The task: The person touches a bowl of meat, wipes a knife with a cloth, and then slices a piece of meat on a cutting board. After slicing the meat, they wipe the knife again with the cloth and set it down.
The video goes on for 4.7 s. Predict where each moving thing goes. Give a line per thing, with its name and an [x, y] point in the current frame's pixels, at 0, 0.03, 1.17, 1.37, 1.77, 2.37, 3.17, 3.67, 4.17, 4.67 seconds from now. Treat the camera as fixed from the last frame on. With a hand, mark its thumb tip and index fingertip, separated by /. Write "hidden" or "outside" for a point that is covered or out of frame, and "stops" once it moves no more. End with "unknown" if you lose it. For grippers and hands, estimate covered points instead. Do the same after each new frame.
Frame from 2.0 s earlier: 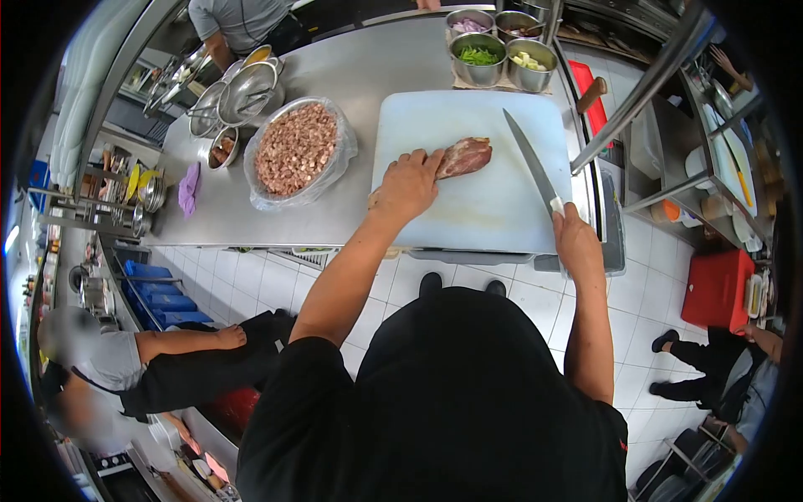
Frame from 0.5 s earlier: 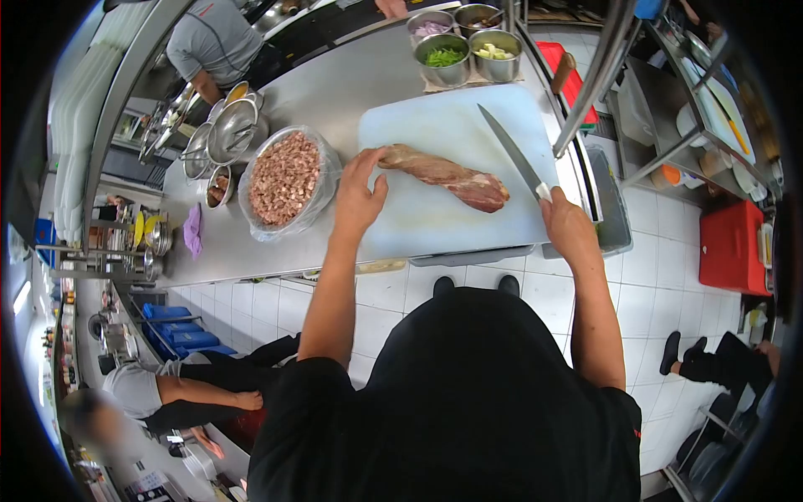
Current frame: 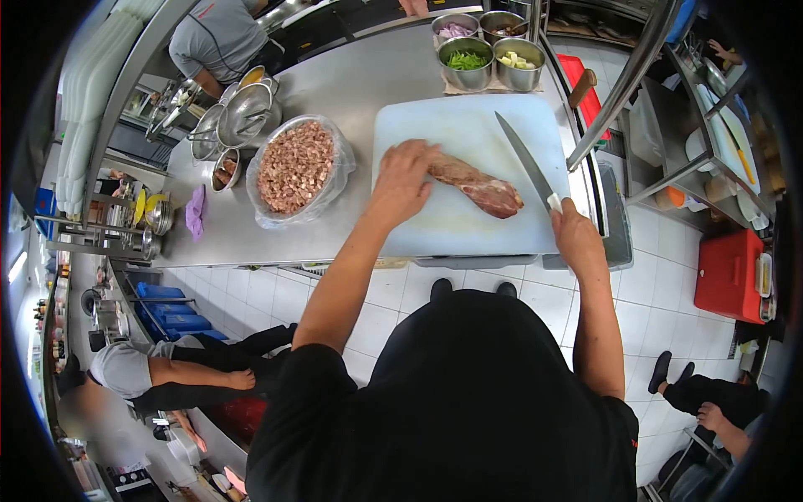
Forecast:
left hand: [427, 181]/[438, 147] [433, 183]/[449, 152] [444, 191]/[458, 167] [446, 185]/[463, 163] [453, 169]/[468, 150] [444, 191]/[469, 169] [437, 187]/[461, 168] [433, 158]/[448, 143] [384, 161]/[389, 143] [406, 167]/[386, 149]

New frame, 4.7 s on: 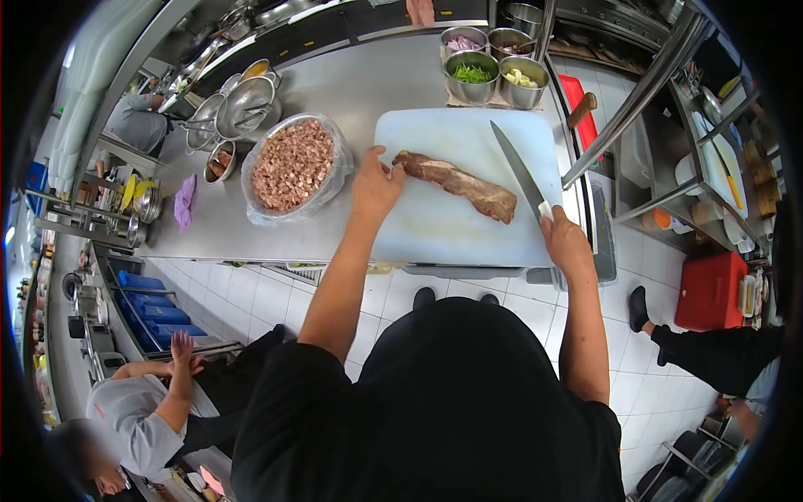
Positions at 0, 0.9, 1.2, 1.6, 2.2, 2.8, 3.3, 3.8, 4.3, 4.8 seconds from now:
chef's knife with white handle: [526, 179] [533, 183] [525, 184] [500, 212] [509, 205] [512, 209] [508, 201] [501, 197] [527, 225] [524, 221]
long piece of meat: [457, 182] [476, 202] [469, 196] [462, 195] [458, 178] stops
left hand: [406, 174]/[387, 154] [478, 197]/[505, 185] [460, 218]/[471, 191] [452, 210]/[461, 186] [487, 215]/[483, 191] [485, 213]/[489, 196] stops
right hand: [545, 220]/[555, 221] [549, 222]/[556, 224] [546, 225]/[554, 224] [529, 250]/[539, 248] [536, 248]/[547, 245] [544, 251]/[557, 253] [541, 239]/[556, 239] [527, 238]/[540, 239] [559, 267]/[573, 269] [549, 257]/[561, 256]

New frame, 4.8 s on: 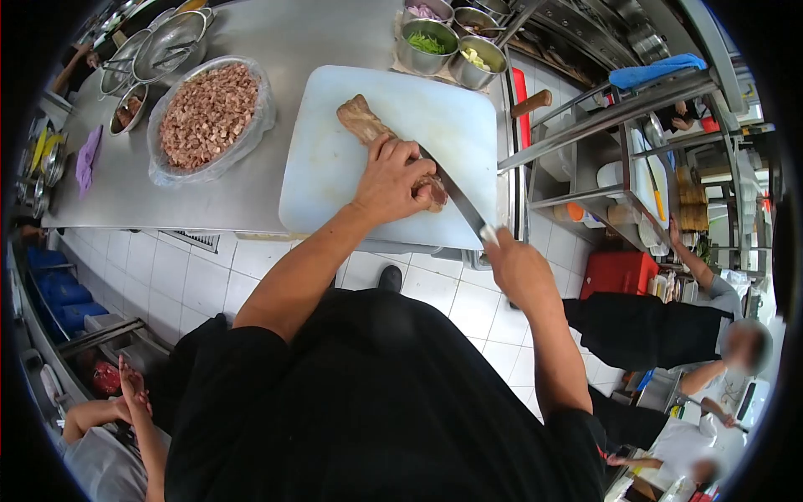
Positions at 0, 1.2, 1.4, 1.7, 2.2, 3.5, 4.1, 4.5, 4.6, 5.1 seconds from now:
chef's knife with white handle: [462, 203] [449, 189] [448, 195] [439, 167] [448, 192] [432, 169] [433, 173] [448, 200] [446, 197] [438, 190]
left hand: [422, 189]/[429, 172] [421, 188]/[426, 170] [423, 189]/[426, 170] [418, 186]/[422, 169] [421, 185]/[421, 171] [419, 182]/[420, 164] stops
right hand: [485, 244]/[496, 243] [473, 229]/[485, 228] [467, 234]/[478, 234] [465, 214]/[478, 215] [474, 237]/[486, 236] [459, 215]/[471, 216] [458, 214]/[469, 214] [473, 247]/[487, 247] [470, 243]/[483, 243] [458, 233]/[469, 233]

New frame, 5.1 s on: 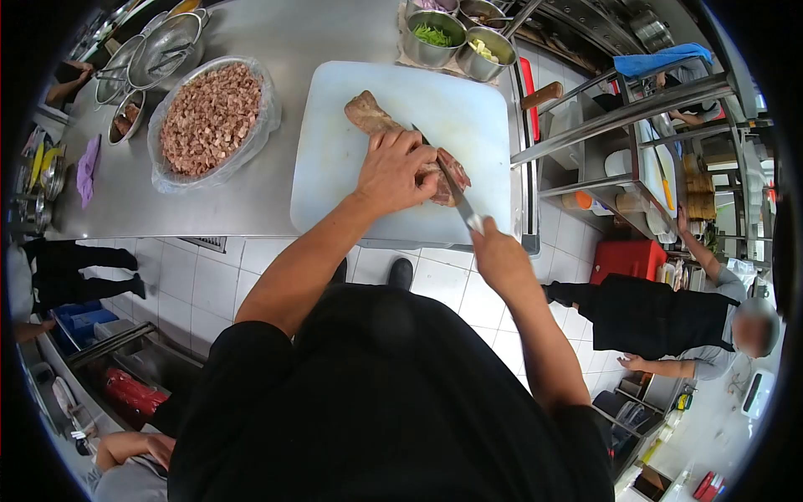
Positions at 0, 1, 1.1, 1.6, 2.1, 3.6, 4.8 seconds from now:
chef's knife with white handle: [453, 188] [442, 170] [457, 196] [446, 155] [455, 199] [431, 156] [441, 186]
long piece of meat: [393, 137] [391, 135] [390, 135] [389, 134] [386, 131] [384, 128] [382, 124]
left hand: [428, 178]/[429, 159] [425, 175]/[425, 158] [425, 174]/[426, 157] [420, 173]/[421, 154] [419, 172]/[419, 151] [415, 171]/[417, 150] [411, 168]/[411, 142]
right hand: [474, 232]/[485, 231] [468, 218]/[480, 218] [476, 234]/[488, 232] [469, 204]/[479, 197] [481, 251]/[493, 251] [453, 210]/[466, 210] [465, 240]/[479, 238]

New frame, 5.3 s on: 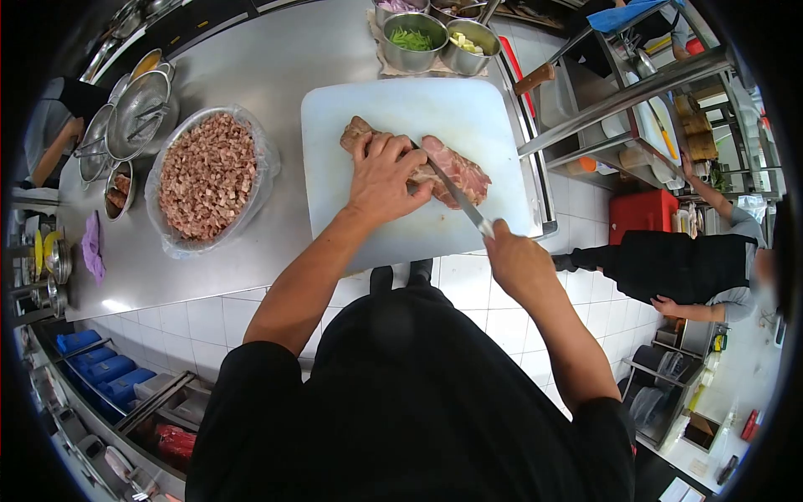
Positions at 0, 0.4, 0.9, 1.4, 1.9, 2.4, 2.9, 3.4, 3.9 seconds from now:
chef's knife with white handle: [457, 196] [444, 175] [458, 200] [456, 198] [431, 161] [421, 160] [425, 163] [426, 169] [421, 163]
left hand: [426, 185]/[421, 161] [418, 183]/[417, 162] [417, 183]/[415, 163] [418, 183]/[416, 161] [408, 178]/[411, 158] [407, 176]/[410, 162] stops
right hand: [485, 237]/[496, 232] [474, 219]/[481, 205] [486, 247]/[497, 233] [481, 233]/[490, 224] [462, 205]/[474, 194] [452, 203]/[463, 193] [453, 204]/[466, 194] [456, 212]/[470, 206] [450, 204]/[462, 189]

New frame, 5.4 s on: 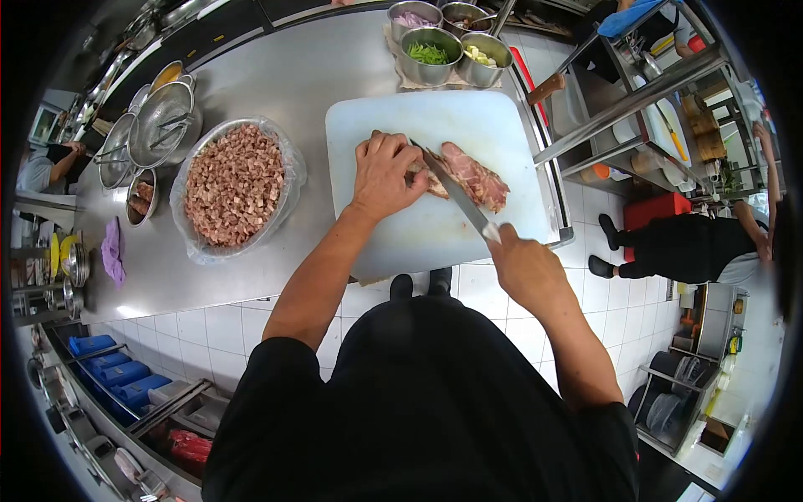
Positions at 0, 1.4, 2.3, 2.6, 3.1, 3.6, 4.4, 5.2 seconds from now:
chef's knife with white handle: [460, 197] [428, 163] [539, 176] [536, 179] stops
long piece of meat: [398, 158] [399, 163] [402, 173] [412, 188] stops
left hand: [419, 175]/[418, 158] [415, 171]/[412, 157] [410, 173]/[416, 152] [452, 156]/[482, 136] [455, 163]/[467, 152] [432, 179]/[445, 167] [426, 176]/[440, 153] [438, 195]/[460, 149]
right hand: [492, 244]/[503, 234] [456, 204]/[466, 199] [547, 219]/[551, 225] [540, 226]/[546, 228] stops

